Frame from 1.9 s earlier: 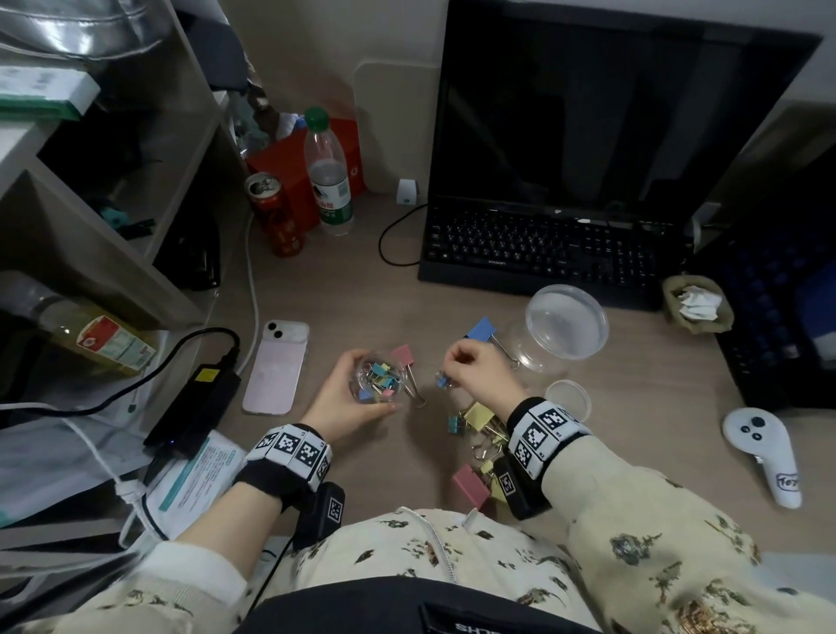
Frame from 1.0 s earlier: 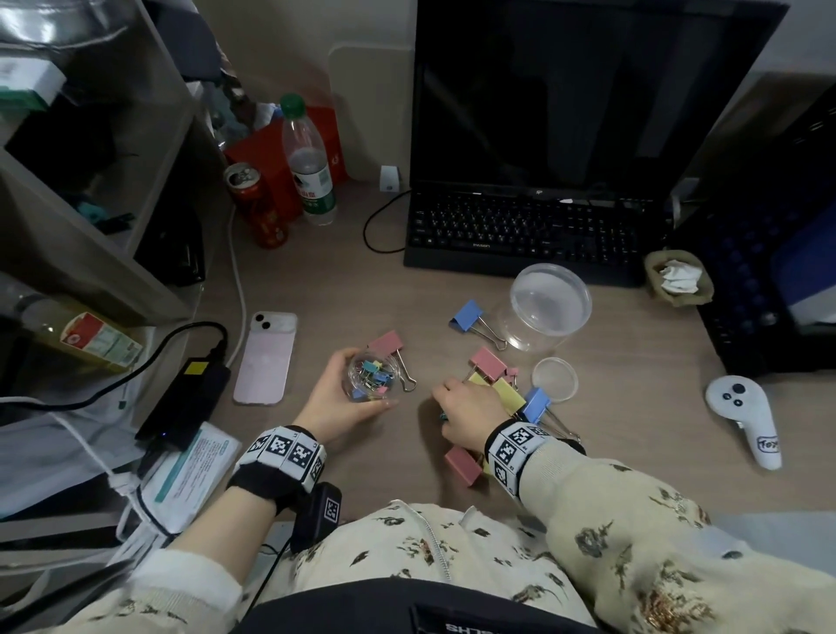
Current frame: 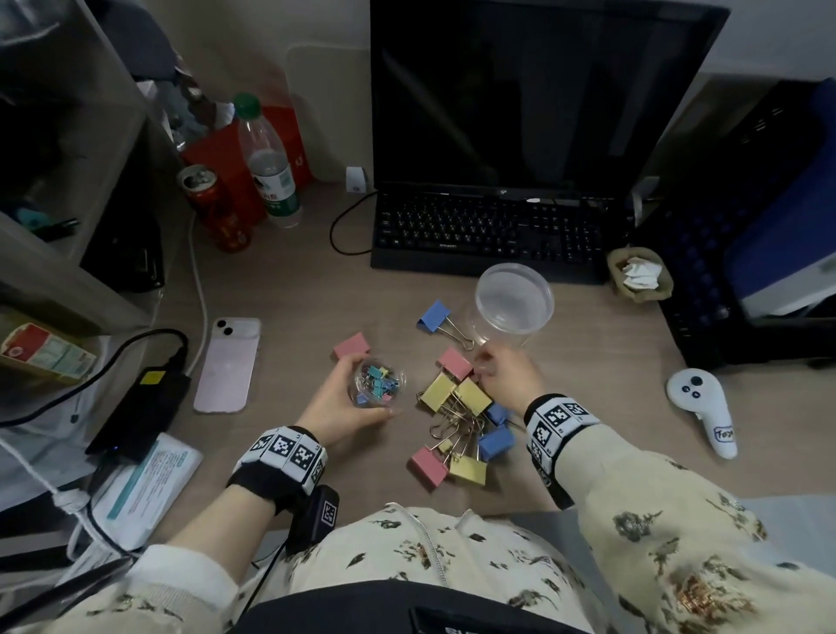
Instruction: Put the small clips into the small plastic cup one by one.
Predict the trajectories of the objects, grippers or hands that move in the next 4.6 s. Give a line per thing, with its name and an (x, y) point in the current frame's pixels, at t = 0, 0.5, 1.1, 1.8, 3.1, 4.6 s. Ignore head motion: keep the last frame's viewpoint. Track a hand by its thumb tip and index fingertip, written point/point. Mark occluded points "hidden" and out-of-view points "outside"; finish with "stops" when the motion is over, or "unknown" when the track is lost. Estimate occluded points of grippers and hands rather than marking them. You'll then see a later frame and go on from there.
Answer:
small clear plastic cup: (375, 384) (364, 385) (377, 377) (401, 364) (369, 370) (372, 367)
large yellow binder clip: (473, 396) (473, 396) (473, 396) (473, 396) (473, 396) (466, 349)
left hand: (398, 414)/(377, 363) (391, 411)/(362, 361) (400, 405)/(374, 355) (424, 395)/(402, 344) (390, 401)/(366, 346) (388, 399)/(370, 343)
right hand: (488, 371)/(474, 358) (460, 385)/(470, 357) (473, 382)/(475, 374) (418, 332)/(414, 320) (474, 363)/(472, 361) (451, 369)/(457, 367)

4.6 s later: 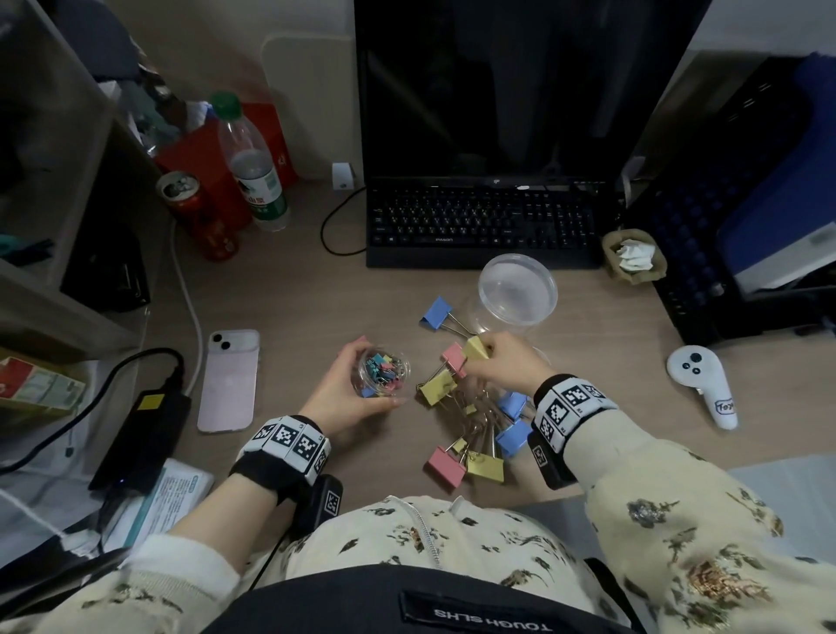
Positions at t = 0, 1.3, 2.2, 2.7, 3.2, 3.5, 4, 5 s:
large yellow binder clip: (478, 346) (404, 354) stops
large pink binder clip: (455, 357) (436, 360) stops
large pink binder clip: (447, 468) (447, 468) (447, 468) (447, 468) (447, 468) (450, 451) (438, 471) (438, 471)
right hand: (462, 367)/(468, 365) (423, 371)/(434, 388) (464, 406)/(448, 373) (466, 398)/(458, 394) (470, 408)/(465, 388) (471, 401)/(470, 391) (471, 402)/(461, 396) (464, 426)/(435, 389)

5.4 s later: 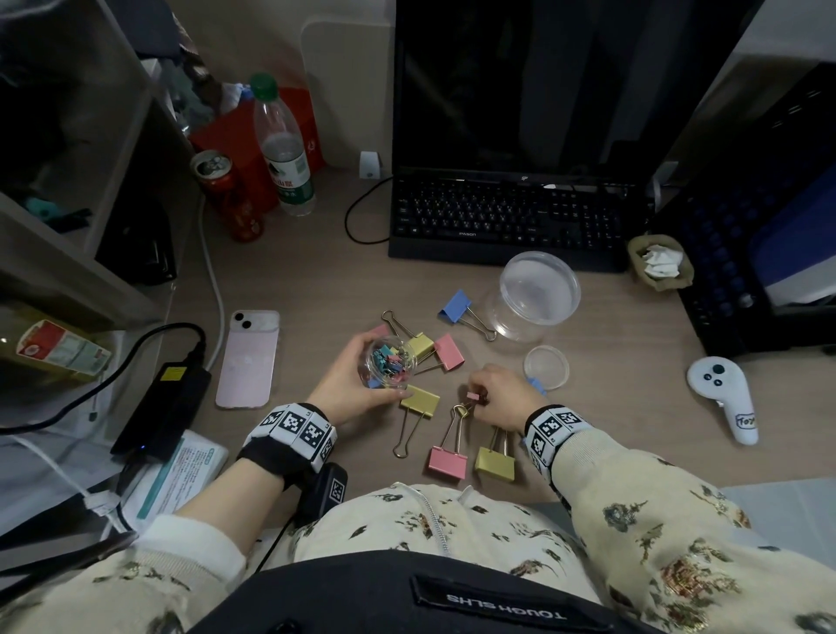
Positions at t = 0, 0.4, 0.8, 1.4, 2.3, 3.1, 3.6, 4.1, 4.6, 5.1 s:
small clear plastic cup: (387, 362) (408, 360) (421, 360) (405, 358) (415, 357) (406, 358) (430, 357) (443, 362) (452, 362) (426, 349)
large blue binder clip: (536, 386) (536, 386) (536, 386) (536, 386) (536, 386) (536, 386) (536, 386) (536, 386) (538, 381) (486, 359)
large blue binder clip: (530, 439) (530, 439) (530, 439) (530, 439) (530, 439) (530, 439) (530, 439) (530, 439) (523, 419) (484, 405)
small pink binder clip: (473, 396) (456, 346) (432, 351) (413, 347) (422, 345) (416, 347) (440, 346) (452, 350) (460, 351) (432, 338)
small yellow binder clip: (471, 415) (471, 415) (471, 415) (471, 415) (471, 415) (459, 386) (453, 369) (475, 374) (503, 372) (480, 355)
left hand: (407, 395)/(386, 338) (423, 394)/(404, 339) (441, 393)/(421, 338) (424, 391)/(402, 334) (433, 387)/(409, 335) (428, 389)/(403, 334) (452, 392)/(426, 337) (461, 394)/(440, 342) (475, 395)/(446, 341) (452, 381)/(417, 331)
right hand: (474, 407)/(471, 396) (452, 354)/(447, 356) (492, 357)/(480, 348) (490, 390)/(485, 374) (487, 402)/(459, 378) (480, 371)/(480, 374) (473, 351)/(465, 331) (548, 430)/(554, 409) (513, 432)/(529, 400) (533, 357)/(529, 351)

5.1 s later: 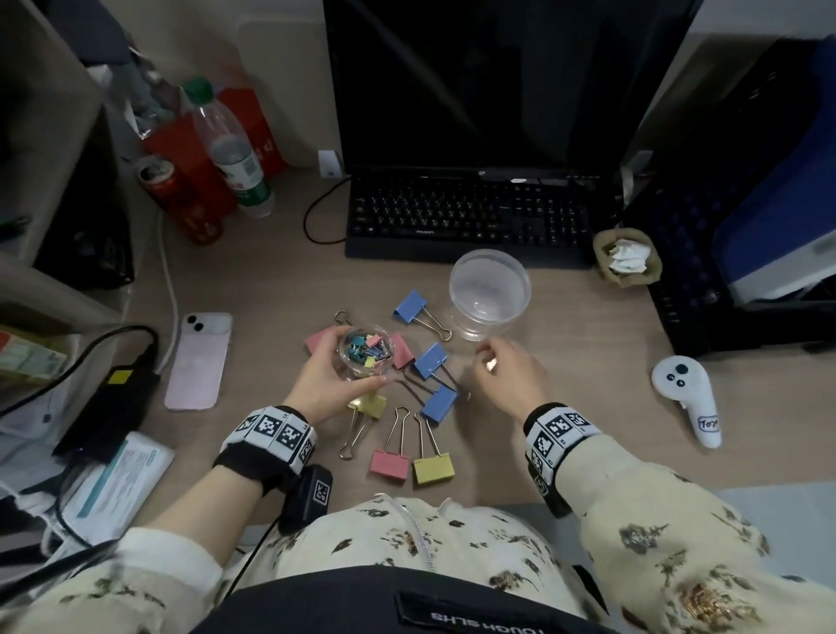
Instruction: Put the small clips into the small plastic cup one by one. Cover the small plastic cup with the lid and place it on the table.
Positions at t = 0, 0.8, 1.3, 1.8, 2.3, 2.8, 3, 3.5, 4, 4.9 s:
small clear plastic cup: (366, 352) (348, 354) (304, 366) (302, 361) (306, 335) (298, 332) (293, 330) (270, 323) (296, 304) (358, 289)
small round clear lid: (492, 358) (487, 377) (417, 383) (371, 316) (339, 313) (313, 326) (313, 323) (293, 319) (317, 301) (362, 287)
small pink binder clip: (372, 340) (354, 343) (317, 351) (319, 346) hidden hidden hidden hidden hidden hidden
small yellow binder clip: (370, 362) (354, 366) (326, 372) (328, 366) hidden hidden hidden hidden hidden hidden
left hand: (389, 384)/(359, 332) (374, 386)/(340, 333) (338, 393)/(306, 342) (339, 391)/(312, 338) (345, 362)/(322, 313) (327, 358)/(321, 321) (327, 359)/(316, 316) (299, 357)/(307, 314) (328, 327)/(329, 280) (330, 336)/(317, 299)
right hand: (480, 358)/(479, 352) (469, 378)/(500, 389) (391, 383)/(400, 400) (356, 315)/(341, 295) (333, 317)/(306, 273) (277, 336)/(290, 295) (282, 326)/(286, 285) (270, 331)/(247, 288) (291, 304)/(312, 261) (346, 302)/(365, 270)

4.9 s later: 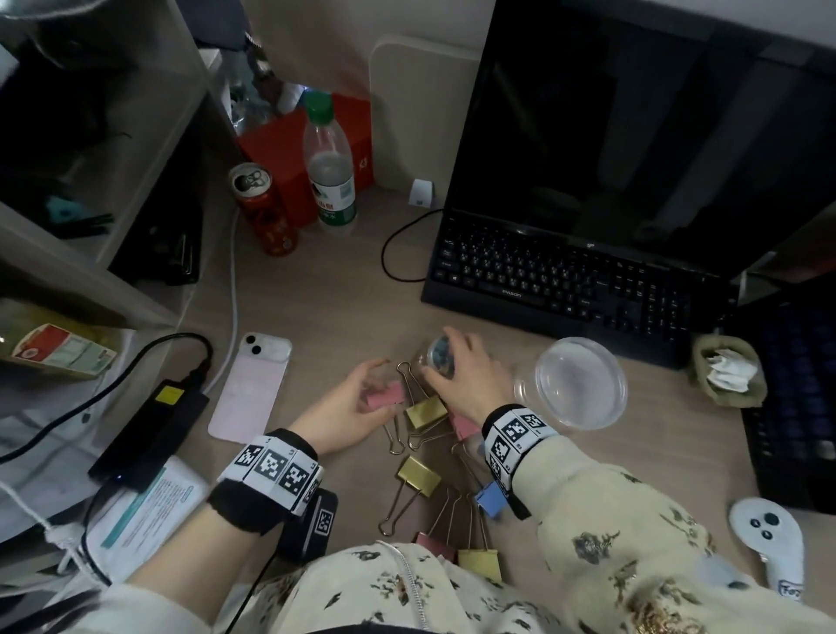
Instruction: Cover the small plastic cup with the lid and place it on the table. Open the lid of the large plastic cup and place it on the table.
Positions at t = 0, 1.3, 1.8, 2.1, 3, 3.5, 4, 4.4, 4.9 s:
small clear plastic cup: (440, 357) (455, 337) stops
small round clear lid: (443, 353) (455, 334) stops
large clear plastic cup: (567, 388) (566, 397) (556, 398) (511, 433) (473, 410) (445, 363) (445, 353) (452, 363) (455, 394)
large round clear lid: (581, 383) (584, 385) (599, 400) (557, 425) (529, 380) (577, 344) (588, 387) (580, 412) (551, 397)
left hand: (402, 406)/(392, 355) (406, 425)/(398, 371) (467, 463)/(438, 356) (516, 486)/(494, 344) (470, 393)/(471, 314) (398, 322)/(426, 310) (394, 323)/(419, 309) (405, 335)/(433, 321) (420, 378)/(432, 335)
right hand: (420, 363)/(444, 327) (532, 395)/(585, 339) (564, 379)/(613, 341) (540, 390)/(518, 371) (507, 431)/(530, 304) (548, 366)/(600, 295) (544, 396)/(607, 377) (548, 419)/(581, 417) (548, 394)/(544, 377)

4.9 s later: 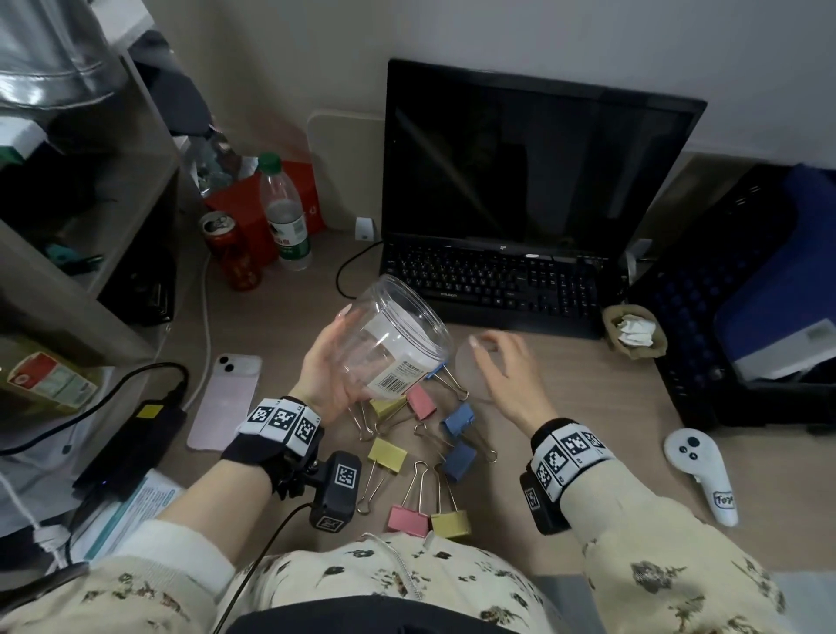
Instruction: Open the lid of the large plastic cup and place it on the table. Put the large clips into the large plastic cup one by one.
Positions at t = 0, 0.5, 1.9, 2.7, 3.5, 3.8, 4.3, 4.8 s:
large clear plastic cup: (392, 341) (410, 340) (392, 372) (401, 364) (388, 359) (376, 357) (370, 361) (390, 363)
large blue binder clip: (435, 370) (435, 370) (435, 370) (435, 370) (435, 370) (435, 370) (442, 368) (457, 305)
large blue binder clip: (458, 420) (458, 420) (465, 413) (383, 390) (384, 387) (377, 384) (368, 392) (375, 390)
left hand: (355, 312)/(373, 309) (364, 321)/(362, 324) (372, 362)/(352, 361) (387, 351)/(365, 352) (362, 343)/(354, 352) (343, 347)/(356, 353) (337, 347)/(355, 354) (357, 352)/(366, 360)
right hand: (472, 343)/(472, 338) (449, 358)/(446, 329) (489, 389)/(492, 411) (399, 356)/(402, 381) (431, 319)/(445, 354) (449, 370)/(456, 368) (445, 395)/(461, 402) (488, 329)/(486, 350)

